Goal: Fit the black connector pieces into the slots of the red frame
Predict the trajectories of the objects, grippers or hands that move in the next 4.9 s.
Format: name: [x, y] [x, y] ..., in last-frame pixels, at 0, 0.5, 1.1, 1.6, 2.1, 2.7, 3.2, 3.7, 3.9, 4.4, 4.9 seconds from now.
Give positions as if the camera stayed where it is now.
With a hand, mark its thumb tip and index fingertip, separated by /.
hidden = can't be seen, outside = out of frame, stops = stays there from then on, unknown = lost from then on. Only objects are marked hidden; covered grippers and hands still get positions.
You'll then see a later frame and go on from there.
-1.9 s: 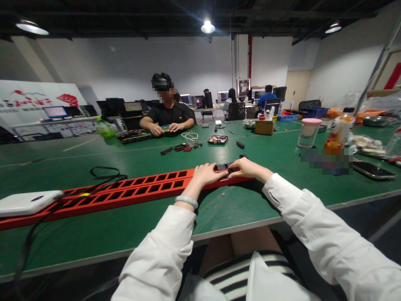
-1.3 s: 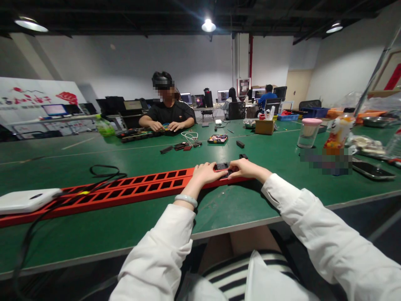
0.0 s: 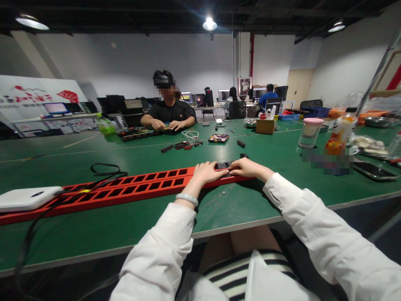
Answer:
right hand: [232, 174]/[230, 173] [232, 171]/[224, 167] [241, 156]/[237, 152] [241, 156]/[238, 156] [238, 157]/[237, 160] [237, 159]/[237, 163] [235, 161]/[235, 163] [235, 161]/[235, 163] [235, 160]/[235, 163] [237, 161]/[235, 156] [237, 161]/[236, 159]

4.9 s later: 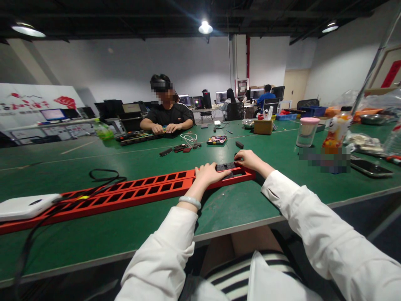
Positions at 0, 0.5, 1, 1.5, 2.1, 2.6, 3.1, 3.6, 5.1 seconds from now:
black connector piece: [237, 158] [237, 160] [236, 162] [234, 166] [234, 169] [233, 171] [232, 172] [232, 172] [229, 175]
right hand: [236, 162]/[235, 161] [237, 162]/[236, 161] [235, 166]/[234, 161] [235, 172]/[233, 164] [235, 177]/[233, 167] [235, 178]/[232, 170] [234, 179]/[231, 171] [235, 179]/[230, 172] [246, 157]/[242, 158]

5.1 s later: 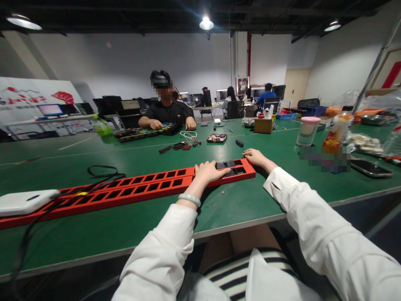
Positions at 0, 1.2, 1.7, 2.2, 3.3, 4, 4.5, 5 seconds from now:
black connector piece: hidden [245, 152] [238, 154] [238, 155] [237, 167] [230, 172] stops
left hand: [229, 170]/[217, 165] [233, 174]/[229, 161] [234, 181]/[233, 164] [233, 182]/[233, 165] [233, 182]/[234, 165] [225, 185]/[221, 161] [224, 185]/[220, 162] [221, 181]/[216, 163]
right hand: [246, 156]/[242, 156] [246, 157]/[240, 155] [237, 163]/[236, 165] [238, 164]/[234, 164] [240, 175]/[236, 167] stops

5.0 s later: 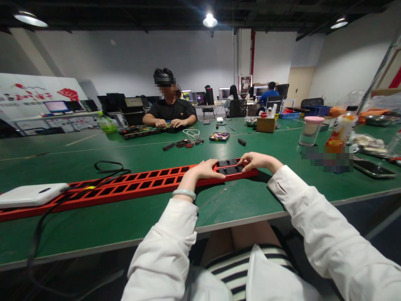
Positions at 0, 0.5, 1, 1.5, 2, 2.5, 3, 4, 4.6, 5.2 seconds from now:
black connector piece: [232, 161] [232, 161] [232, 161] [232, 161] [232, 161] [232, 161] [231, 161] hidden hidden [231, 149]
right hand: [244, 172]/[238, 167] [244, 171]/[238, 167] [243, 171]/[237, 168] [241, 171]/[241, 173] [239, 164]/[239, 167] [237, 160]/[239, 162] [230, 159]/[235, 159] [225, 161]/[229, 161] [226, 158]/[228, 159] [232, 150]/[232, 149]

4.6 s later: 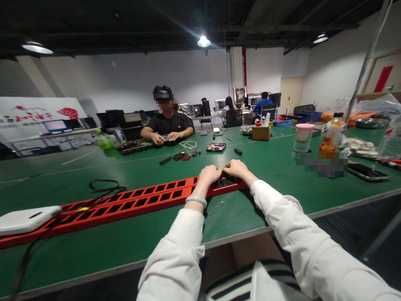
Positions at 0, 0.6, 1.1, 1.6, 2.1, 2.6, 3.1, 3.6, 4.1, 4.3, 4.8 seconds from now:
black connector piece: [217, 184] [217, 184] [217, 184] [217, 184] hidden hidden hidden [221, 173] stops
black connector piece: [227, 181] [227, 181] [227, 181] [227, 181] [226, 179] [224, 176] [223, 174] [226, 171] [226, 173] [229, 173] [236, 174]
left hand: [223, 167]/[217, 173] [225, 171]/[218, 174] [216, 166]/[213, 164] [215, 165]/[212, 168] [211, 165]/[212, 168] [212, 166]/[212, 169] [220, 175]/[217, 173] [222, 182]/[222, 174] [225, 182]/[224, 175] [225, 182]/[225, 177] [225, 179]/[224, 176]
right hand: [223, 169]/[226, 171] [229, 161]/[229, 160] [224, 164]/[228, 163] [220, 166]/[228, 164] [212, 186]/[219, 176] [214, 186]/[218, 180] [224, 183]/[222, 182] [223, 180]/[226, 177] [226, 182]/[225, 177] [227, 181]/[225, 177] [232, 170]/[229, 170]

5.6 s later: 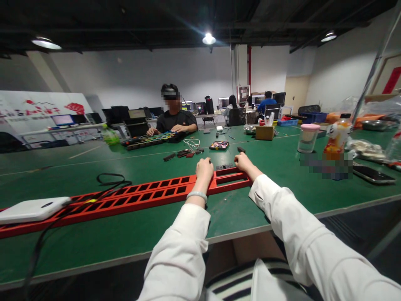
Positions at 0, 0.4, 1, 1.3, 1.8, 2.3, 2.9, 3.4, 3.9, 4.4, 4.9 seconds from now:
left hand: [213, 163]/[211, 160] [217, 165]/[216, 165] [224, 168]/[221, 166] [226, 167]/[218, 166] [221, 165]/[218, 164] [221, 164]/[218, 158] [218, 160]/[216, 155] [217, 164]/[220, 159] [217, 169]/[219, 167] [217, 169]/[217, 170] [217, 169]/[217, 171]
right hand: [236, 161]/[235, 161] [230, 159]/[231, 160] [227, 165]/[231, 162] [225, 166]/[229, 161] [220, 165]/[224, 166] [222, 161]/[224, 161] [219, 167]/[219, 160] [224, 167]/[225, 159] [222, 173]/[220, 166] [220, 176]/[217, 169] [220, 176]/[217, 170]

